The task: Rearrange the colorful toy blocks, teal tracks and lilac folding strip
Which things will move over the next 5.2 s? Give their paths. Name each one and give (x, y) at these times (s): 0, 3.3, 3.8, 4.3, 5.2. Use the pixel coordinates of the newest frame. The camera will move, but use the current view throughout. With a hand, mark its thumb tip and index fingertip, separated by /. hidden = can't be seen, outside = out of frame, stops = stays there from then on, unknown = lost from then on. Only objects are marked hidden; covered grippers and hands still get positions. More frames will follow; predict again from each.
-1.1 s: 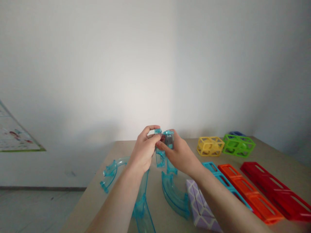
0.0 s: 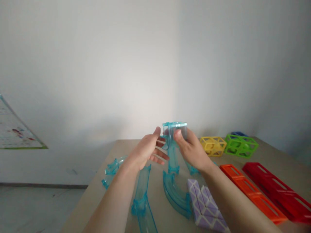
teal curved track: (173, 133) (153, 154) stops
teal curved track: (113, 166) hidden hidden (129, 163) (118, 163)
left hand: (163, 129)/(166, 139) (143, 148)/(143, 148) (143, 148)/(143, 149) (135, 149)/(135, 148) (119, 161)/(115, 160)

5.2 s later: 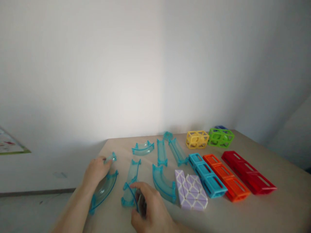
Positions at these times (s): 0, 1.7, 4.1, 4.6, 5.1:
teal curved track: (110, 161) (103, 165) stops
teal straight track: (132, 176) (130, 198) (130, 188) (119, 192) (117, 190)
teal straight track: (138, 202) hidden (145, 200) (146, 197) (144, 201)
left hand: (110, 159)/(106, 158) (138, 171)/(139, 160) (136, 163)/(136, 152) (139, 171)/(141, 158) (132, 159)/(133, 158)

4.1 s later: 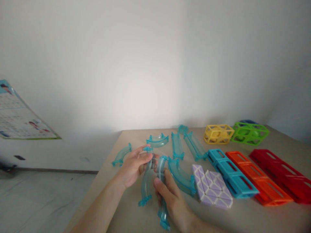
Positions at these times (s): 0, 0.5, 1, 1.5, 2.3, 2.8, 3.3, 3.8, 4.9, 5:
teal straight track: (147, 177) (137, 180) (135, 178) (139, 180) (144, 191) (137, 192) (142, 191) (143, 191) (144, 196) (144, 197)
teal straight track: (163, 191) (163, 188) (161, 191) (153, 200) (158, 197) (161, 198) (158, 196) (158, 195) (160, 199) (160, 199)
left hand: (153, 155)/(152, 144) (157, 162)/(157, 150) (149, 150)/(149, 150) (150, 152)/(151, 156) (155, 162)/(151, 168) (152, 163)/(154, 167) (154, 162)/(156, 167) (154, 163)/(153, 166) (155, 159)/(153, 165) (155, 159)/(153, 165)
right hand: (158, 178)/(155, 169) (155, 179)/(154, 170) (154, 184)/(157, 182) (159, 176)/(158, 182) (166, 172)/(161, 172) (167, 172)/(163, 171) (167, 170)/(162, 171) (166, 171)/(163, 175) (163, 172)/(159, 175) (163, 172)/(159, 175)

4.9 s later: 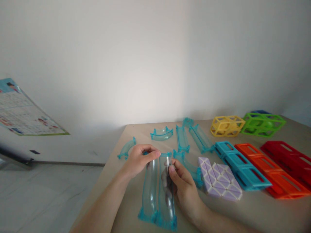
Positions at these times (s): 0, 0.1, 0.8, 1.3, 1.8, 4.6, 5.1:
teal curved track: (126, 148) (126, 148) (126, 148) (126, 148) (126, 148) (130, 155) (135, 155)
teal straight track: (151, 188) (151, 188) (148, 166) (147, 167) hidden (149, 166) (149, 166)
teal straight track: (166, 190) (166, 190) (158, 162) (158, 163) (160, 172) (160, 169) (160, 169)
left hand: (160, 152)/(159, 157) (160, 152)/(158, 158) (143, 136)/(144, 140) (146, 138)/(145, 139) unknown
right hand: (169, 164)/(165, 167) (169, 164)/(165, 167) (158, 178)/(160, 178) (157, 178)/(160, 180) (159, 185)/(162, 162) outside unknown

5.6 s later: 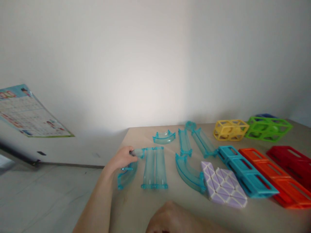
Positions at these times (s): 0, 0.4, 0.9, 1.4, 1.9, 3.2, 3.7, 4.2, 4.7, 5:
teal curved track: (136, 155) (135, 152) (143, 146) (151, 151) (152, 163) (148, 171) (148, 175) (152, 171) (146, 170) (147, 171)
teal curved track: (127, 177) (126, 174) (149, 173) (164, 175) (172, 172) (179, 174) (173, 175) (171, 183) (175, 182) (171, 181)
left hand: (137, 159)/(135, 158) (137, 157)/(137, 154) (147, 146)/(144, 141) (148, 142)/(155, 150) (153, 152)/(154, 159) (151, 161)/(152, 156) (155, 166)/(154, 161) (161, 169)/(160, 162) (159, 160)/(154, 159) (151, 152)/(157, 151)

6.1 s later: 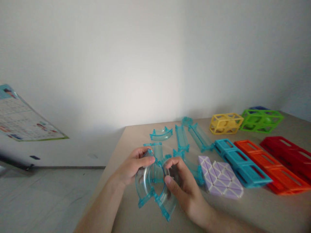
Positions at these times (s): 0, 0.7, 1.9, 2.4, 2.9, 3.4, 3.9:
teal curved track: (144, 179) (136, 179) (146, 176) (143, 173) (144, 178) stops
teal curved track: (171, 189) (170, 186) (157, 191) (167, 179) stops
left hand: (155, 159)/(153, 159) (149, 156)/(148, 156) (155, 155)/(157, 156) (153, 154)/(155, 152) (153, 156)/(155, 155) (153, 153)/(156, 154) (156, 156)/(158, 155)
right hand: (168, 174)/(169, 172) (169, 172)/(173, 155) (168, 194)/(158, 181) (175, 169)/(178, 173) (175, 169)/(178, 172) (176, 167)/(180, 170) (171, 168)/(173, 161)

